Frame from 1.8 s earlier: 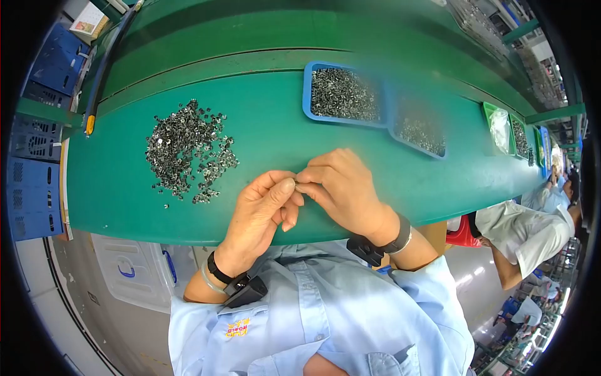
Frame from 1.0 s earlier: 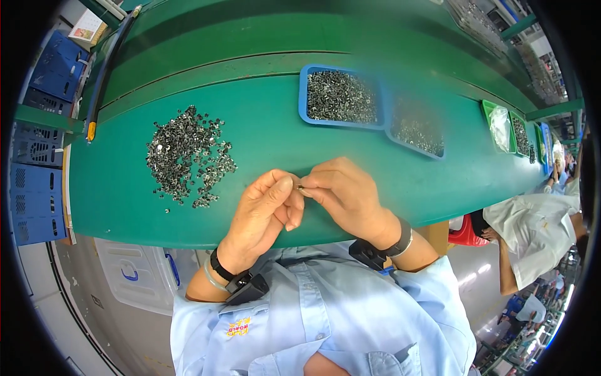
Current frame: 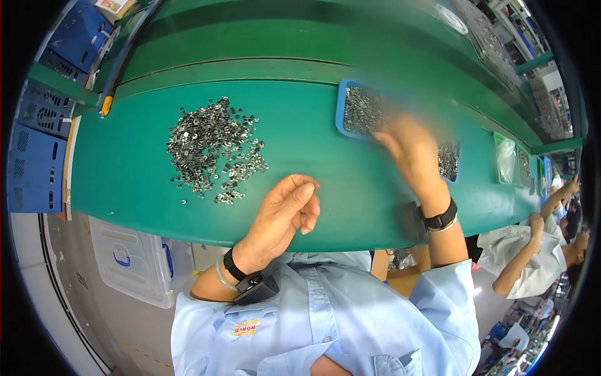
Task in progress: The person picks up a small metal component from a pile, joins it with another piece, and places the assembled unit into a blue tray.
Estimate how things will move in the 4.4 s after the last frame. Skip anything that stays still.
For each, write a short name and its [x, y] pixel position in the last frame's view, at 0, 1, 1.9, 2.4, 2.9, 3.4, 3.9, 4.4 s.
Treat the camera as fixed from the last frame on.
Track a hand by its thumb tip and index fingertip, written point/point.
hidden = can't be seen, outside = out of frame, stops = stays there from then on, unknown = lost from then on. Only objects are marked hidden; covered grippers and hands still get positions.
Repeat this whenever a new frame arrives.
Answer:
small dark metal component: hidden [315, 183] [334, 186] [335, 189] [337, 189] [346, 196] [343, 201] [342, 199]
left hand: [308, 186]/[317, 189] [303, 179]/[316, 181] [324, 182]/[334, 186] [325, 183]/[333, 187] [325, 184]/[332, 189] [330, 188]/[342, 195] [332, 191]/[342, 194] [335, 191]/[342, 197]
right hand: [384, 137]/[386, 132] [322, 187]/[319, 178] [337, 192]/[342, 183] [337, 194]/[342, 186] [341, 195]/[345, 189] [347, 201]/[352, 193] stops

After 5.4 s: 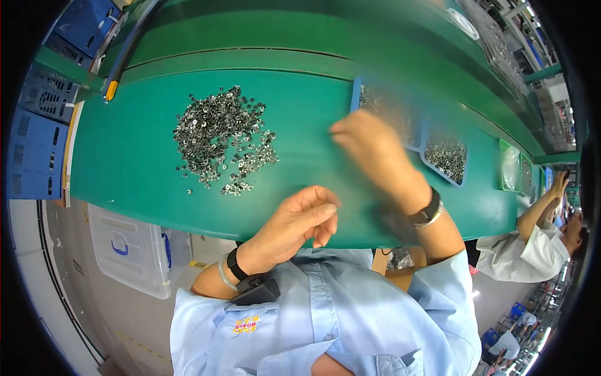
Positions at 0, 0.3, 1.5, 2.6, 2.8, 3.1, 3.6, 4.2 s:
small dark metal component: hidden hidden [342, 180] [343, 191] [345, 183] [352, 190] [348, 199] [350, 192]
left hand: [330, 205]/[338, 205] [294, 195]/[303, 193] [334, 183]/[341, 180] [333, 186]/[339, 192] [335, 179]/[339, 185] [338, 183]/[344, 189] [339, 188]/[343, 193] [334, 180]/[345, 193]
right hand: [341, 140]/[340, 131] [287, 164]/[284, 154] [352, 189]/[355, 177] [344, 198]/[350, 189] [347, 189]/[353, 183] [350, 196]/[358, 187] [347, 204]/[356, 195] [354, 198]/[358, 192]

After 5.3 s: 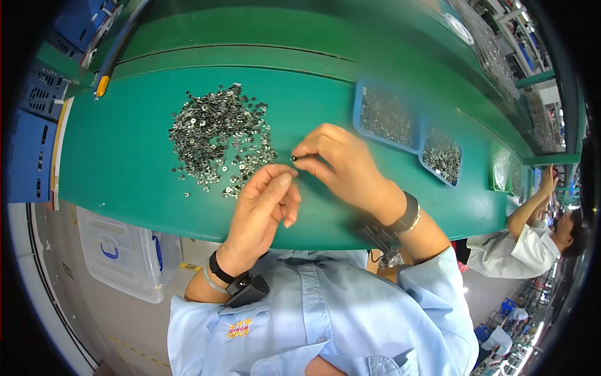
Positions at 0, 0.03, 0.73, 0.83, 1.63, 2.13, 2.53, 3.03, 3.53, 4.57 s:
small dark metal component: [294, 158] [298, 163] [349, 185] [349, 186] [362, 187] [357, 198] [354, 200] [357, 197] hidden hidden
left hand: [285, 175]/[298, 178] [285, 172]/[297, 174] [340, 179]/[347, 185] [342, 180]/[347, 186] [349, 182]/[357, 190] [349, 190]/[351, 196] [349, 190]/[348, 200] [352, 189]/[352, 196] [310, 189]/[319, 191] [333, 180]/[343, 187]
right hand: [300, 166]/[301, 154] [304, 170]/[306, 158] [350, 192]/[357, 182] [351, 192]/[357, 182] [360, 195]/[367, 187] [357, 202]/[364, 194] [355, 203]/[362, 197] [357, 201]/[364, 197] [326, 109]/[322, 99] [347, 192]/[353, 183]

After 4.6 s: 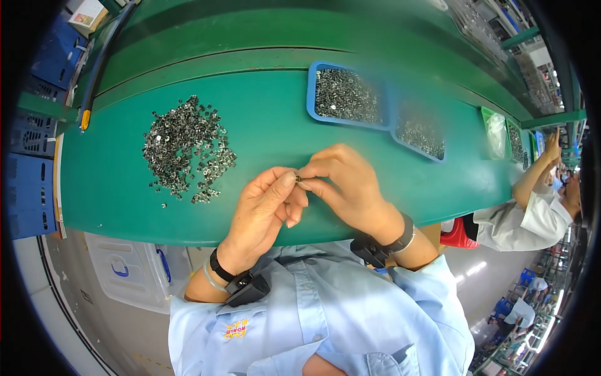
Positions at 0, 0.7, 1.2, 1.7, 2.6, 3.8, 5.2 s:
small dark metal component: [298, 179] [305, 185] [308, 183] [305, 190] [310, 183] hidden hidden
left hand: [285, 174]/[300, 179] [292, 180]/[301, 189] [291, 176]/[304, 182] [291, 183]/[302, 190] [297, 173]/[305, 186] [253, 194]/[264, 192] [283, 171]/[293, 172]
right hand: [306, 184]/[307, 174] [310, 193]/[313, 180] [312, 189]/[314, 179] [310, 193]/[312, 186] [312, 189]/[315, 181] [248, 156]/[245, 146] [298, 178]/[296, 165]

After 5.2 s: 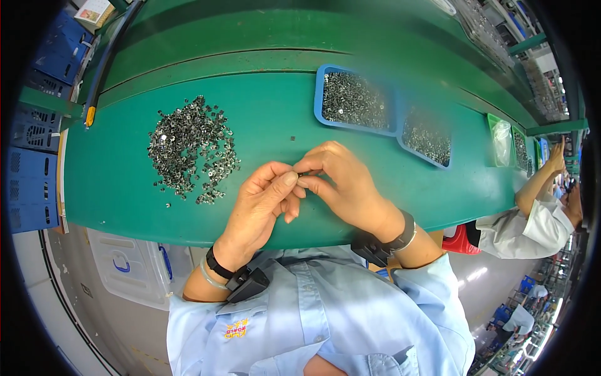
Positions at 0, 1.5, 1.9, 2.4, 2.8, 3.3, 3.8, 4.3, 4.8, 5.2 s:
small dark metal component: [300, 175] [303, 183] [305, 185] [305, 194] [307, 193] [309, 188] [308, 182] hidden hidden hidden
small dark metal component: [293, 138] [293, 138] [293, 138] [293, 138] [293, 138] [293, 138] [293, 138] [293, 138] [284, 166] [299, 181]
left hand: [289, 174]/[298, 176] [293, 179]/[299, 185] [288, 179]/[300, 187] [290, 188]/[304, 189] [295, 186]/[300, 193] [297, 185]/[304, 190] [298, 178]/[305, 182] [289, 187]/[297, 188] [269, 178]/[283, 175] [290, 181]/[302, 180]
right hand: [303, 181]/[302, 169] [309, 192]/[311, 183] [311, 193]/[313, 184] [311, 200]/[312, 191] [311, 199]/[312, 190] [312, 193]/[315, 186] [311, 190]/[315, 183] [344, 124]/[345, 114] [290, 174]/[293, 159] [302, 192]/[309, 177]

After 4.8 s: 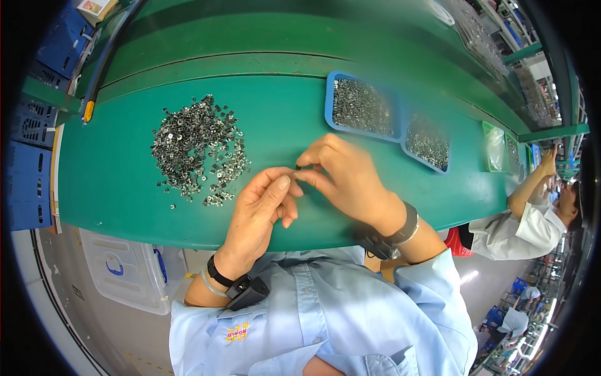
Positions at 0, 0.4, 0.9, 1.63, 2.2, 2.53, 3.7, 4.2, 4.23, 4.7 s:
small dark metal component: [298, 168] [313, 183] [318, 189] [324, 190] [325, 184] [328, 193] [331, 190] hidden hidden hidden
left hand: [283, 179]/[295, 177] [304, 183]/[314, 182] [309, 185]/[314, 188] [315, 186]/[320, 190] [315, 184]/[318, 188] [312, 189]/[319, 194] [320, 184]/[328, 185] [305, 208]/[312, 209] [302, 208]/[310, 208] [258, 192]/[270, 190]
right hand: [302, 176]/[307, 161] [314, 194]/[322, 180] [321, 200]/[326, 187] [326, 198]/[330, 191] [328, 195]/[332, 185] [329, 201]/[335, 193] [334, 193]/[339, 189] [321, 135]/[320, 126] [305, 144]/[303, 135] [269, 170]/[268, 159]

